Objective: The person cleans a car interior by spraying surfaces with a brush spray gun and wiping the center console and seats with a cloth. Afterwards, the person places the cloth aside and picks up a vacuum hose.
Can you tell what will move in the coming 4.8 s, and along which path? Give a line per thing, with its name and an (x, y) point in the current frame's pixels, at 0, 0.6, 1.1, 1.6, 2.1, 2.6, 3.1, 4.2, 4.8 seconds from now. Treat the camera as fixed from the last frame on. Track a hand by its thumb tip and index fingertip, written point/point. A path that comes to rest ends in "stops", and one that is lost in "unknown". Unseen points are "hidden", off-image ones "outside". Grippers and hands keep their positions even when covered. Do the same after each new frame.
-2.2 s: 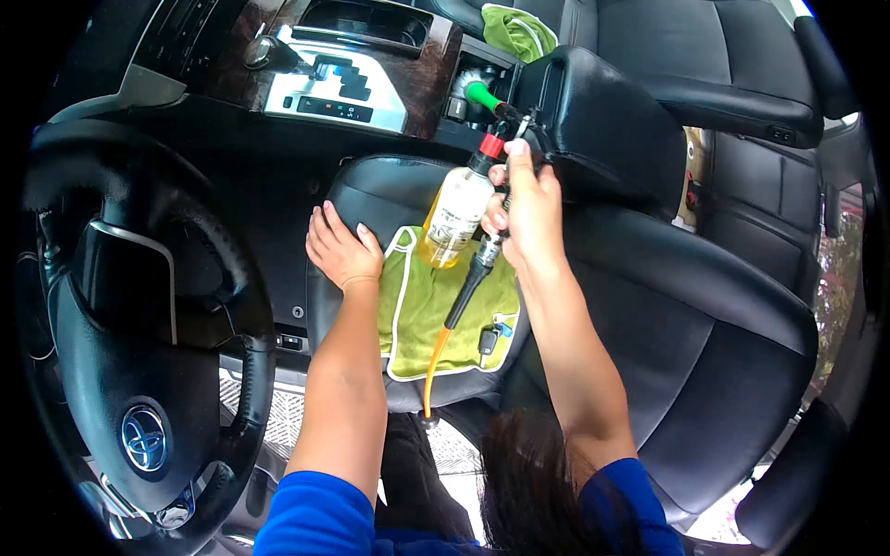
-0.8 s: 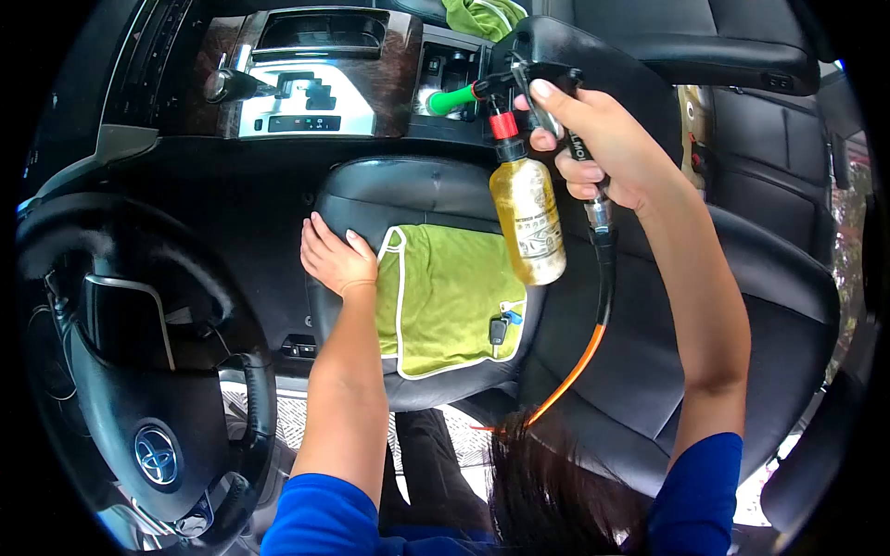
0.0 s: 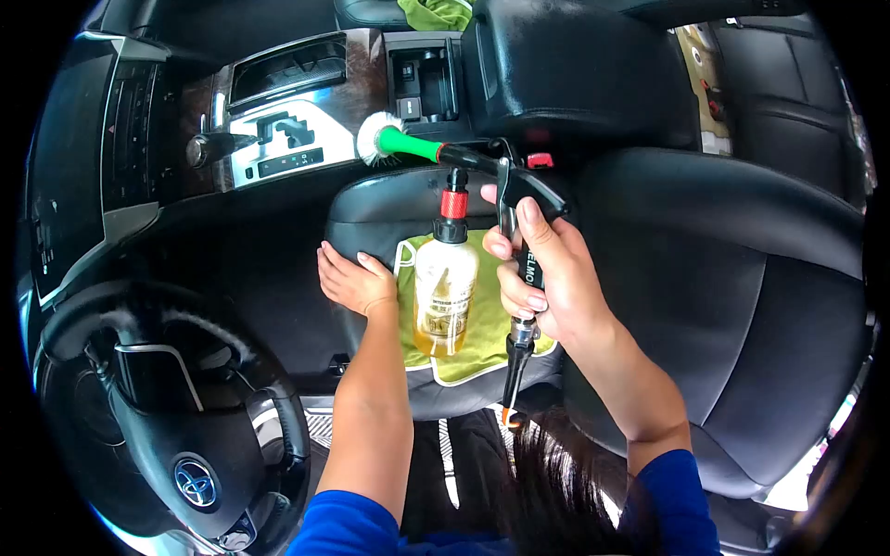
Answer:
brush spray gun with bottle: (466, 208) (457, 138) (519, 231) (501, 229) (493, 154) (511, 289) (461, 286) (594, 320) (550, 299)
green cloth with white trim: (476, 313) (476, 313) (476, 313) (476, 313) (476, 313) (476, 313) (476, 313) (428, 286) (403, 180)
right hand: (535, 199)/(488, 196) (510, 102)/(470, 114) (560, 254)/(533, 245) (525, 271)/(518, 245) (539, 179)/(515, 166) (533, 322)/(519, 303) (463, 347)/(477, 300) (651, 354)/(624, 331) (607, 312)/(579, 307)

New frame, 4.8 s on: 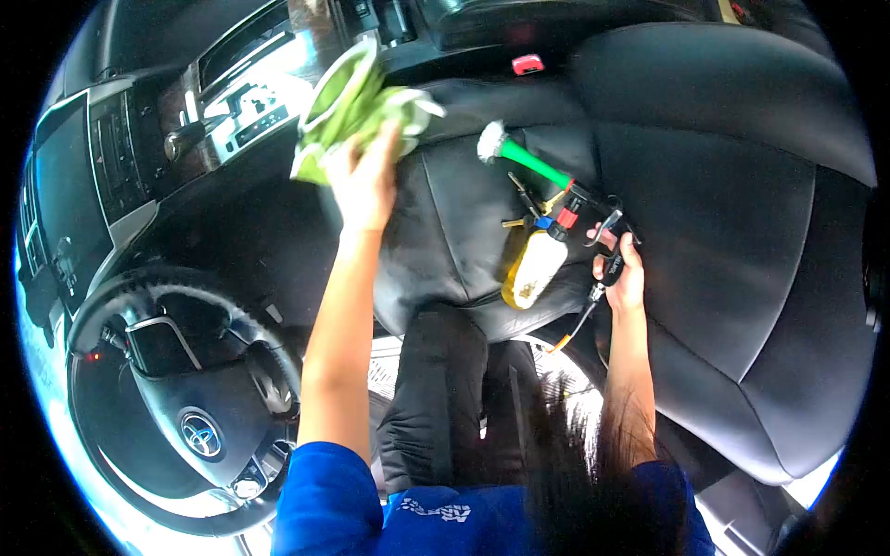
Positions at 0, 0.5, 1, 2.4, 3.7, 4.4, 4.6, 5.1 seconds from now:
green cloth with white trim: (355, 114) (395, 187) (475, 173) outside (309, 7) outside outside outside
left hand: (389, 157)/(394, 125) (439, 176)/(441, 146) (387, 150)/(417, 141) (316, 156)/(303, 149) (316, 160)/(304, 152) outside outside outside
right hand: (631, 233)/(599, 228) (618, 242)/(610, 244) (449, 217)/(480, 167) outside (344, 25)/outside (458, 191)/(467, 151) (443, 217)/(454, 160) (438, 210)/(455, 159)

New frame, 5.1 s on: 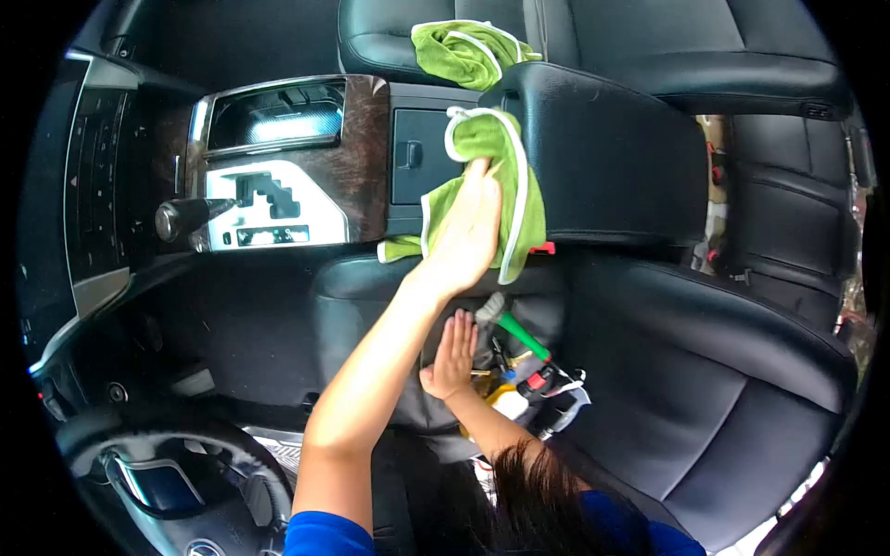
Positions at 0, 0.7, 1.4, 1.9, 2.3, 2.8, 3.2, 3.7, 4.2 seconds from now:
green cloth with white trim: (501, 192) (607, 97) (647, 173) (685, 163) (552, 208) (538, 89) (487, 170) (645, 209) (741, 290)
left hand: (491, 173)/(481, 148) (664, 149)/(688, 133) (591, 264)/(639, 255) (716, 241)/(708, 216) (541, 281)/(574, 244) (601, 66)/(576, 59) (495, 215)/(486, 183) (607, 266)/(625, 257) (740, 343)/(753, 293)

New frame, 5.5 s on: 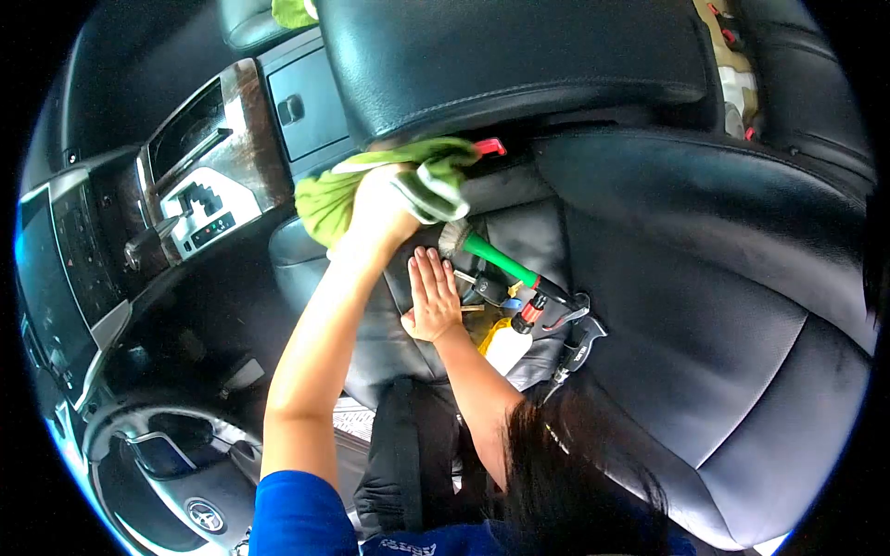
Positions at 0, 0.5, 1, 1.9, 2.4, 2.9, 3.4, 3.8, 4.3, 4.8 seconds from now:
green cloth with white trim: (373, 181) (381, 184) (284, 96) (199, 177) (199, 195) (206, 182) (210, 186) (211, 182) (96, 226) (161, 224)
left hand: (448, 189)/(443, 170) (405, 193)/(391, 190) (327, 87)/(314, 108) (172, 136)/(167, 142) (151, 153)/(142, 163) (179, 127)/(173, 127) (167, 146)/(165, 149) (199, 113)/(197, 122) (68, 257)/(55, 237) (107, 192)/(120, 190)

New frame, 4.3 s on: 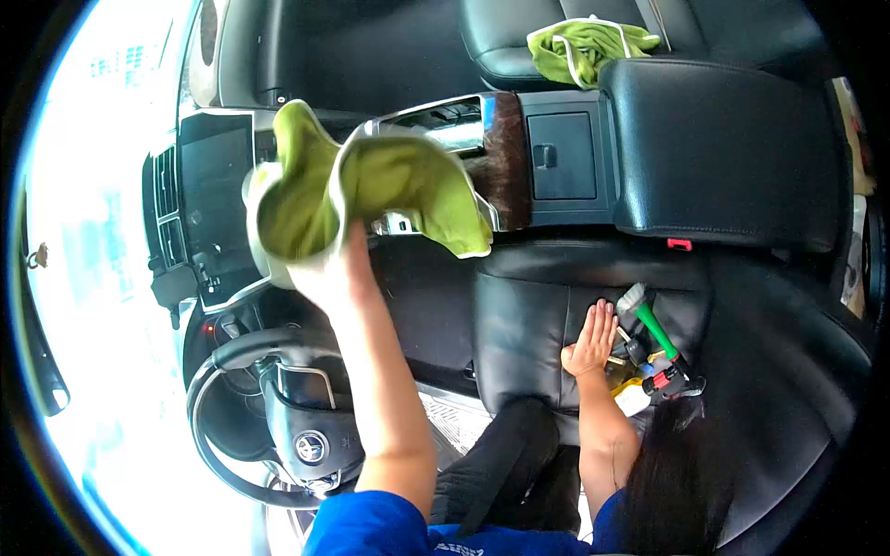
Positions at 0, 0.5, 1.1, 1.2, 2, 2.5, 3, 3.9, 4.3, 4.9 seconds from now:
green cloth with white trim: (355, 188) (401, 204) (420, 178) (424, 180) (459, 162) (461, 158) (455, 179) (426, 190) (429, 204) (425, 205)
left hand: (312, 200)/(288, 173) (351, 155)/(358, 156) (400, 140)/(390, 136) (406, 136)/(394, 132) (463, 104)/(462, 99) (450, 92)/(458, 92) (463, 134)/(450, 134) (438, 137)/(440, 129) (474, 129)/(477, 127) (461, 135)/(464, 132)

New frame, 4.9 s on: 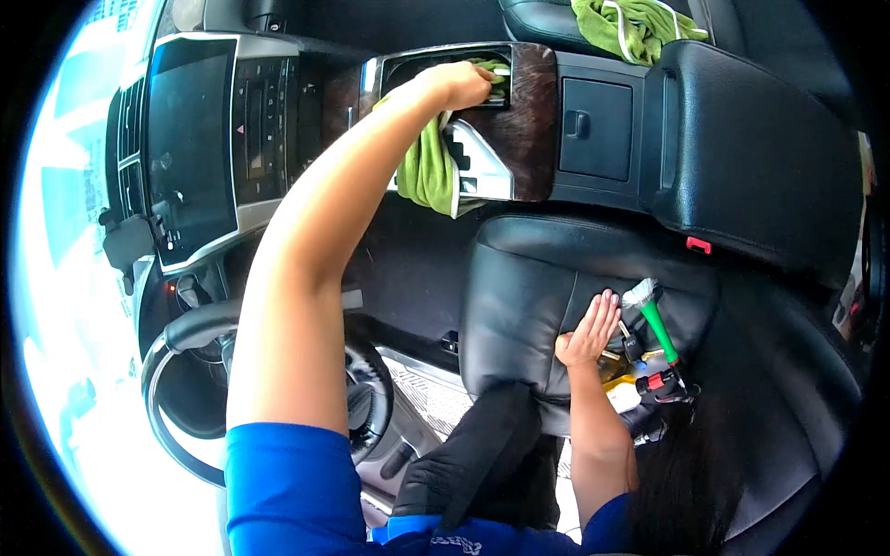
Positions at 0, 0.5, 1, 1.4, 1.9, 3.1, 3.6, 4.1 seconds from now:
green cloth with white trim: (427, 160) (427, 156) (431, 155) (434, 151) (421, 152) (401, 151) (423, 140) (413, 150)
left hand: (480, 86)/(482, 84) (449, 83)/(467, 76) (461, 95)/(458, 93) (466, 87)/(465, 86) (429, 96)/(422, 97) (425, 87)/(414, 92) (482, 79)/(487, 89) (451, 81)/(467, 83)

